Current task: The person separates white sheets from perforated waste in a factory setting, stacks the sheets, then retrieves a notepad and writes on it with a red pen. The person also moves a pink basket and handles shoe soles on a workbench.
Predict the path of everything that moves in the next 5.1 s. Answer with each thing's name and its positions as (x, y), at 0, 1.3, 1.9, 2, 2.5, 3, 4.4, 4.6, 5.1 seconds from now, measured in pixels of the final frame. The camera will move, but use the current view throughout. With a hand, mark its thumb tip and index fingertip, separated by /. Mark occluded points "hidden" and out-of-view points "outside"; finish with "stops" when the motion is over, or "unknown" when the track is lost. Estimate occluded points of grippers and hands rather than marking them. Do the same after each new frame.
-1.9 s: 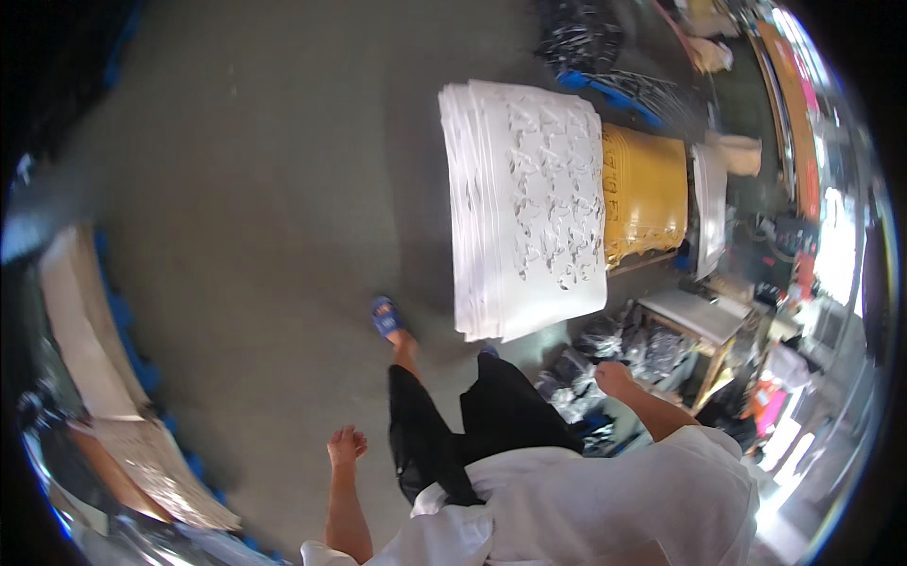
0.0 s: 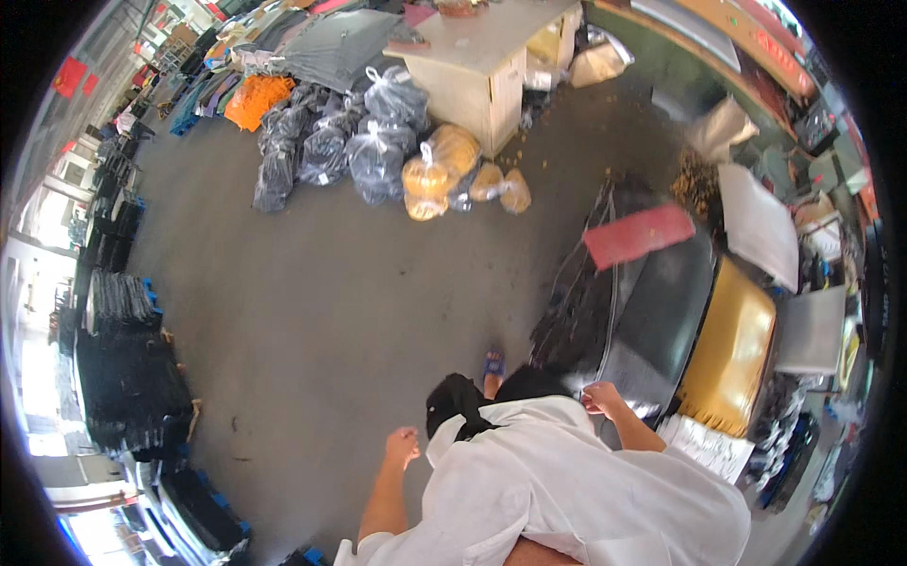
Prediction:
left hand: (413, 436)/(417, 429) (498, 165)/(501, 168) (520, 110)/(521, 116) (516, 108)/(515, 112) (538, 71)/(541, 74) (554, 72)/(552, 74) (583, 66)/(578, 74) (579, 69)/(577, 73) (564, 67)/(562, 72)
right hand: (586, 395)/(587, 396) (635, 113)/(637, 110) (614, 91)/(616, 91) (615, 79)/(616, 79) (609, 70)/(608, 73) (619, 80)/(617, 83) (583, 53)/(575, 53) (590, 44)/(581, 43) (574, 35)/(569, 36)

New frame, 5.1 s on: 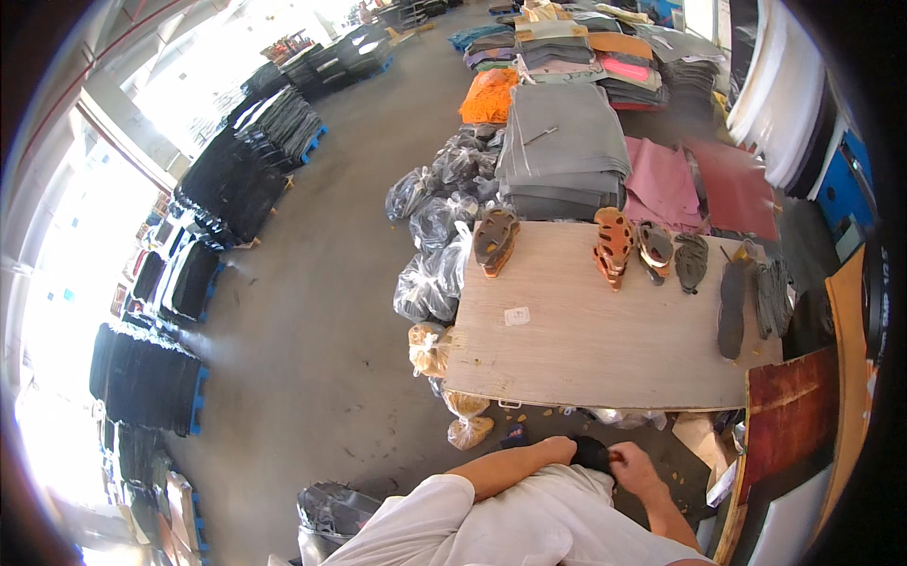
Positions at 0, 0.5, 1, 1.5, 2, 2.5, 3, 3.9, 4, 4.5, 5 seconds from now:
small red object: hidden (610, 470) (624, 444) (610, 459) hidden hidden hidden hidden hidden hidden hidden
left hand: (567, 461)/(566, 457) (580, 383)/(580, 380) (563, 412)/(564, 414) (571, 417)/(568, 421) (554, 420)/(552, 422) (541, 434)/(542, 435) (545, 433)/(539, 437) (606, 384)/(606, 363) (579, 416)/(579, 405) (547, 366)/(544, 354) (524, 342)/(514, 321)
right hand: (617, 467)/(617, 457) (600, 481)/(604, 470) (611, 446)/(614, 443) (605, 467)/(609, 456) (606, 453)/(609, 454) (600, 478)/(594, 480) (607, 494)/(608, 492) (619, 490)/(619, 489) (619, 500)/(617, 501) (628, 494)/(626, 500) (633, 482)/(635, 481)

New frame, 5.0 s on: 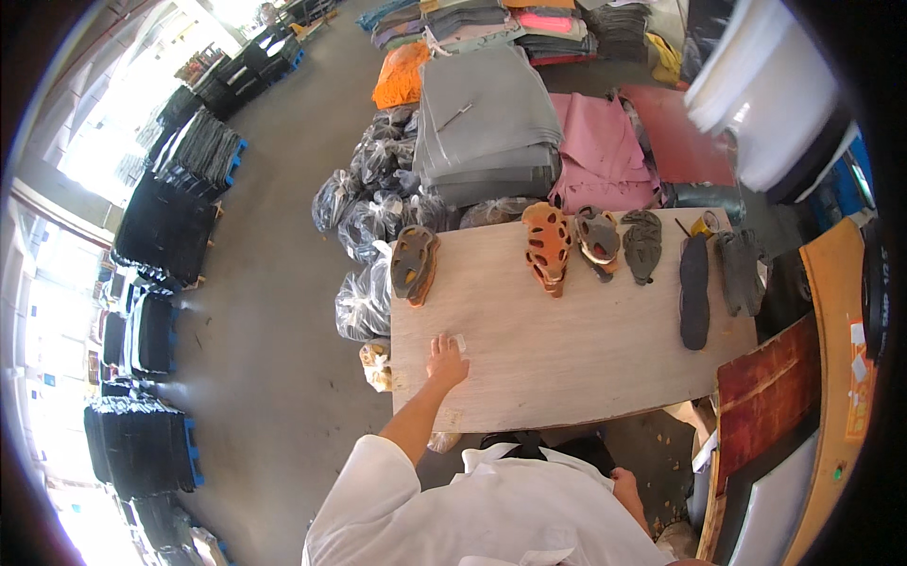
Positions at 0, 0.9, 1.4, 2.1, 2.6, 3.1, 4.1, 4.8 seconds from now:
left hand: (468, 363)/(454, 341) (730, 464)/(729, 464) (730, 499)/(727, 498) outside outside unknown
right hand: (608, 478)/(610, 475) (629, 528)/(626, 525) outside outside outside unknown

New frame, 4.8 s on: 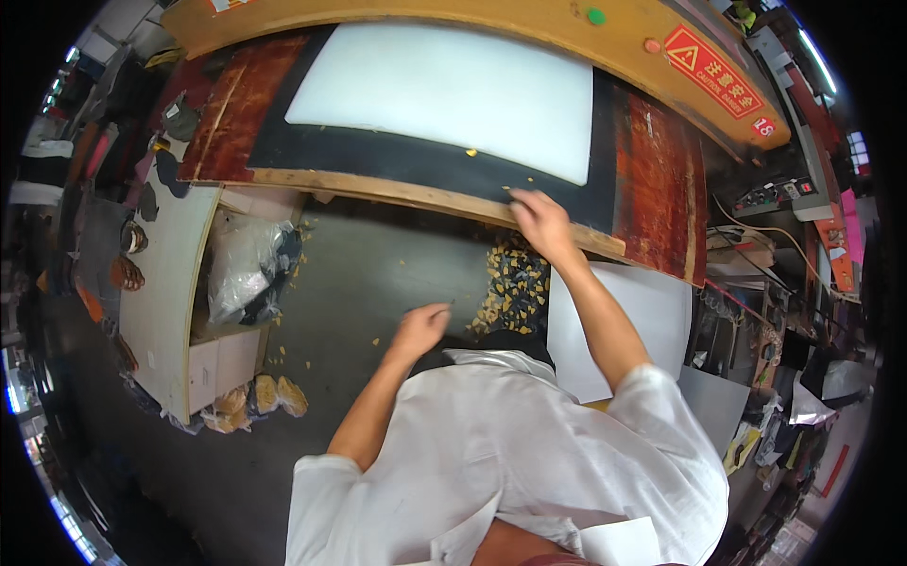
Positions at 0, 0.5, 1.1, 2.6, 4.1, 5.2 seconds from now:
left hand: (446, 313)/(447, 307) (301, 316)/(308, 319) (189, 204)/(187, 213) (188, 254)/(181, 252) (230, 350)/(236, 356) (231, 376)/(238, 373)
right hand: (524, 211)/(521, 200) (517, 178)/(526, 171) (547, 191)/(548, 198) (341, 146)/(353, 151) (358, 195)/(368, 167) (368, 380)/(375, 379)

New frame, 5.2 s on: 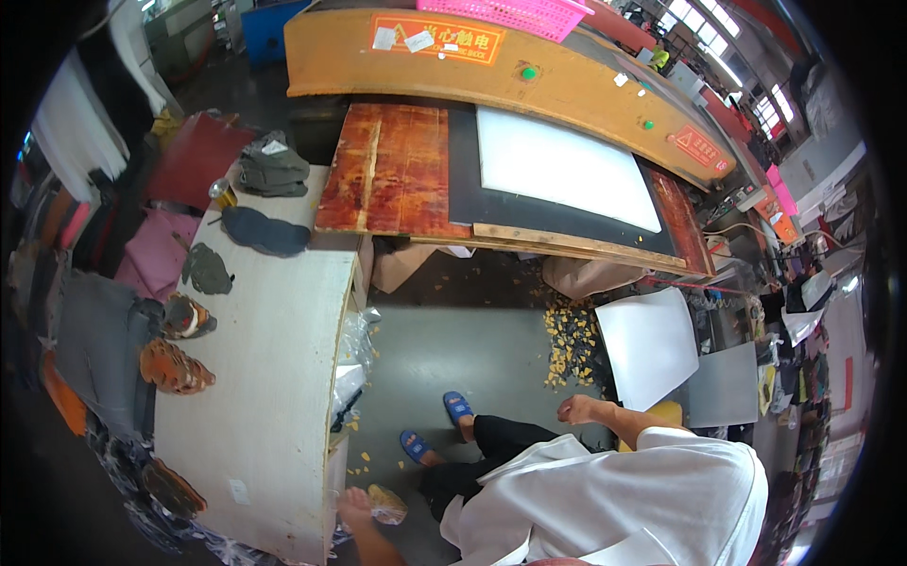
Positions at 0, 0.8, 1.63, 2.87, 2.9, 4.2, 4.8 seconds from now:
pink plastic basket: (503, 14) outside outside (484, 7) stops
yellow paper sheet: hidden hidden (519, 18) (519, 18) (519, 18) outside outside
left hand: (341, 493)/(347, 488) outside (469, 18)/(470, 10) (471, 14)/(473, 10) (471, 15)/(473, 11) (472, 20)/(471, 11) (471, 12)/(472, 4)
right hand: (561, 419)/(561, 419) (567, 141)/(560, 139) (505, 15)/outside (530, 2)/(528, 2) outside (532, 18)/(523, 18) (519, 21)/(518, 19)

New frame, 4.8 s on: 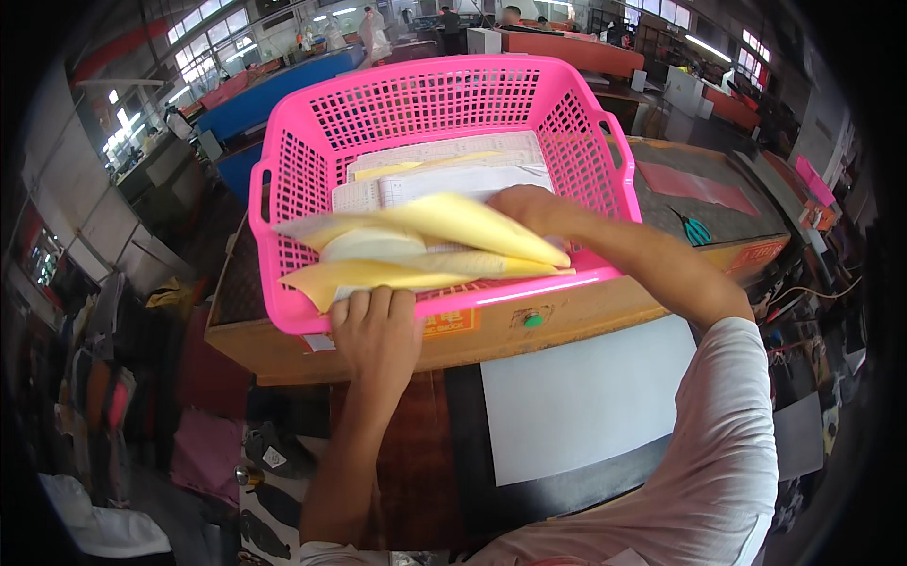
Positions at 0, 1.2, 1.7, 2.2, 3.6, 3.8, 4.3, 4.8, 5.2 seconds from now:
pink plastic basket: (442, 188) (401, 206) stops
printed paper slip: (446, 184) (559, 476) (651, 456) (673, 441) (625, 466) (634, 449) (654, 300) (655, 323) (651, 297)
folded white paper slip: hidden (521, 455) (616, 481) (636, 467) (557, 484) (550, 478) (571, 456) (578, 462) (582, 456)
left hand: (410, 313)/(405, 300) (545, 469)/(546, 463) (629, 455)/(628, 457) (649, 435)/(648, 433) (539, 484)/(540, 476) (535, 480)/(538, 471) (556, 460)/(560, 456) (564, 462)/(567, 458) (570, 456)/(573, 453)
right hand: (500, 233)/(498, 217) (573, 467)/(568, 460) (654, 437)/(646, 437) (672, 423)/(663, 423) (630, 441)/(623, 442) (641, 432)/(636, 427) (657, 284)/(651, 280) (645, 300)/(638, 293) (655, 263)/(643, 266)

